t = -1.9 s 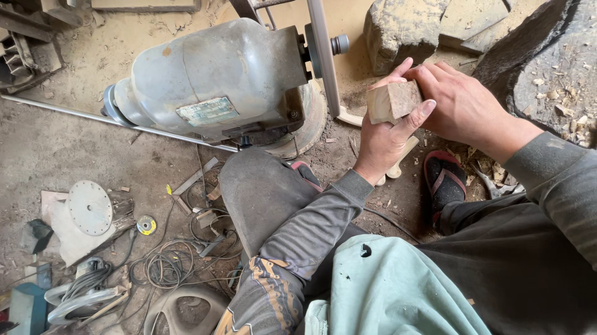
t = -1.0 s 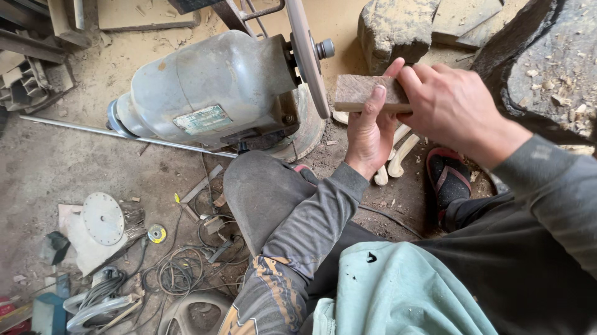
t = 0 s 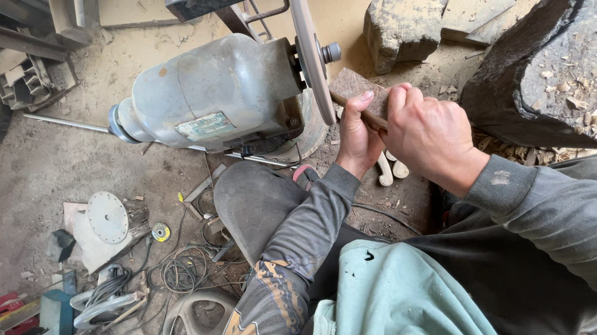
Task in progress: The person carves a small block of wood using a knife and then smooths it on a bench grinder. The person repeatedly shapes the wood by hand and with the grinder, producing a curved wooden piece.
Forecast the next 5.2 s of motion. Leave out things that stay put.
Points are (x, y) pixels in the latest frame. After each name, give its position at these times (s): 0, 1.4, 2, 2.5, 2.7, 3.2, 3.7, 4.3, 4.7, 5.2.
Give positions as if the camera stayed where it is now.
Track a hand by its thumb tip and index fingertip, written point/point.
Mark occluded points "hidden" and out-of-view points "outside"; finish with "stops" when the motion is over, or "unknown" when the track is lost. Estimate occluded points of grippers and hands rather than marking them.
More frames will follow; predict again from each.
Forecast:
small curved wooden block: (369, 100) (367, 98) (369, 92) (369, 92) (365, 95) (365, 97) (388, 85) (389, 71) (363, 82) (349, 84)
left hand: (366, 97)/(381, 98) (362, 95)/(383, 96) (370, 91)/(376, 76) (366, 90)/(369, 89) (360, 94)/(378, 92) (361, 90)/(372, 91) (380, 110)/(388, 98) (386, 110)/(398, 103) (378, 124)/(383, 126) (357, 124)/(365, 126)
right hand: (395, 112)/(408, 96) (392, 107)/(405, 91) (383, 110)/(396, 69) (385, 99)/(402, 73) (387, 103)/(401, 88) (380, 107)/(400, 88) (407, 90)/(386, 59) (423, 18)/(402, 29) (384, 28)/(363, 35) (371, 28)/(353, 37)

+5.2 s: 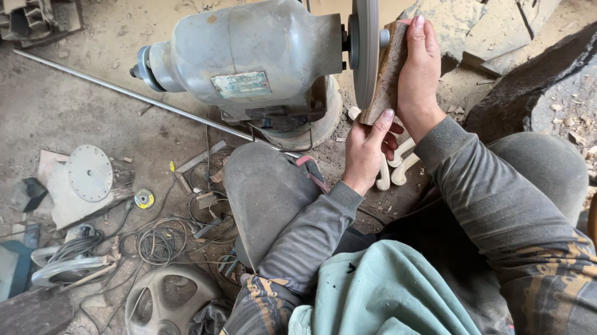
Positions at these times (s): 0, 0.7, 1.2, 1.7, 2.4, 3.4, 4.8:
small curved wooden block: (387, 73) (384, 75) (384, 74) (382, 78) (386, 81) (383, 82) (379, 88)
left hand: (388, 113)/(391, 118) (383, 112)/(393, 123) (381, 112)/(395, 125) (380, 116)/(392, 128) (384, 120)/(390, 120) (379, 120)/(387, 122) (378, 126)/(385, 127)
right hand: (423, 20)/(401, 26) (417, 23)/(397, 32) (416, 24)/(397, 36) (415, 27)/(397, 41) (416, 25)/(403, 37) (411, 29)/(401, 43) (405, 34)/(394, 48)

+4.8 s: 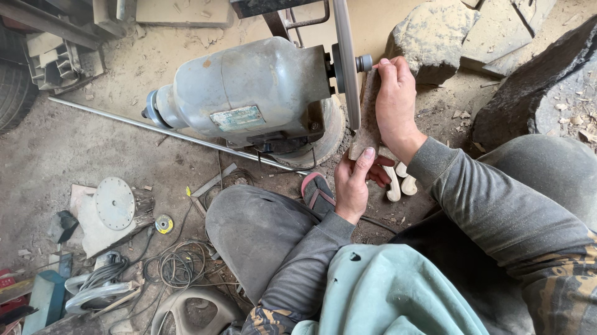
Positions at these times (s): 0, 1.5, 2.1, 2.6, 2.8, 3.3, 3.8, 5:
small curved wooden block: (368, 114) (381, 119) (377, 94) (376, 97) (380, 96) (374, 98) (370, 100) (368, 107)
left hand: (368, 151)/(378, 149) (382, 159)/(378, 152) (381, 133)/(374, 123) (377, 133)/(386, 131) (376, 135)/(387, 128) (372, 133)/(386, 129) (368, 134)/(384, 131) (367, 144)/(383, 141)
right hand: (387, 61)/(379, 73) (384, 90)/(380, 91) (404, 59)/(390, 55) (402, 59)/(393, 61) (410, 60)/(398, 63) (400, 59)/(393, 60) (396, 60)/(392, 60) (389, 71)/(386, 72)

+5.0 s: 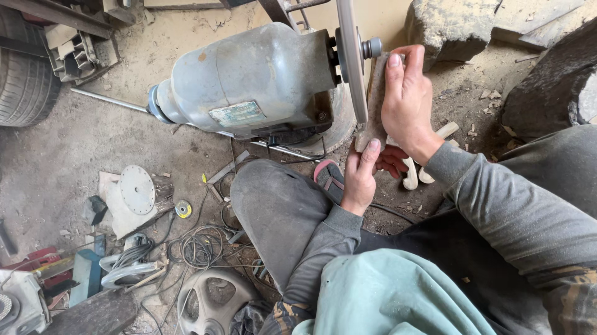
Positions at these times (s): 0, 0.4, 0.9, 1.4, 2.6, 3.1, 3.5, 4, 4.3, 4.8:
small curved wooden block: (375, 102) (391, 101) (386, 90) (379, 92) (375, 101) (374, 105) (385, 107) (377, 101) (375, 106) (376, 119)
left hand: (373, 143)/(392, 138) (386, 141)/(382, 129) (385, 127)/(393, 134) (379, 128)/(388, 132) (374, 133)/(387, 137) (373, 137)/(388, 144) (375, 142)/(379, 137) (373, 131)/(381, 136) (371, 136)/(382, 138) (374, 151)/(380, 149)
right hand: (398, 62)/(395, 63) (426, 63)/(414, 59) (417, 42)/(408, 46) (407, 41)/(404, 44) (396, 48)/(400, 50) (393, 54)/(399, 55) (406, 62)/(404, 65) (394, 50)/(398, 55) (390, 57)/(396, 59) (391, 71)/(393, 73)

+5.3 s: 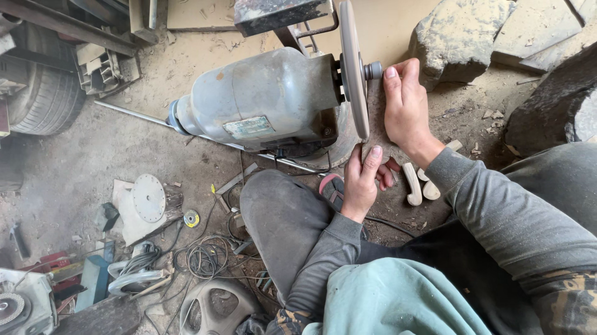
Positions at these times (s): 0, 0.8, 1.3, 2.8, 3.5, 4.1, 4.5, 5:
small curved wooden block: (376, 119) (375, 141) (396, 159) outside (568, 161) (556, 164) (556, 167) (563, 160)
large knife with wooden handle: hidden hidden hidden outside outside outside (578, 133) outside
left hand: (375, 147)/(382, 151) (374, 169)/(383, 168) (394, 192)/(394, 187) outside (550, 176)/(578, 142) (534, 173)/(567, 144) (541, 170)/(579, 140) (544, 173)/(571, 152)
right hand: (392, 70)/(396, 74) (378, 94)/(389, 94) (419, 117)/(402, 111) (587, 205)/outside outside (562, 227)/(565, 229) (517, 209)/(520, 213) (582, 223)/(567, 230)

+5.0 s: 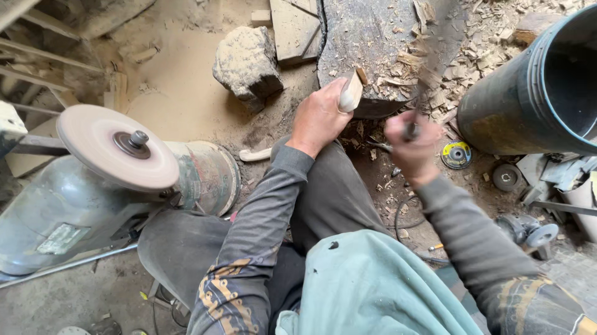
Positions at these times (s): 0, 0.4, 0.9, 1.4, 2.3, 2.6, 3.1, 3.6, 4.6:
large knife with wooden handle: (424, 70) (367, 64) (358, 67) (444, 64) (356, 56) (453, 51) (361, 46) (354, 59) (359, 56)
left hand: (351, 107)/(350, 83) (353, 104)/(351, 80) (347, 109)/(346, 80) (347, 112)/(342, 83) (337, 112)/(332, 79) (344, 110)/(337, 78) (345, 103)/(341, 76) (340, 112)/(334, 81) (342, 106)/(335, 78)
right hand: (395, 120)/(395, 131) (373, 143)/(381, 148) (374, 139)/(380, 141) (392, 132)/(393, 140) (378, 139)/(385, 144) (407, 126)/(413, 132) (387, 130)/(395, 129) (388, 140)/(394, 142) (381, 136)/(386, 140)

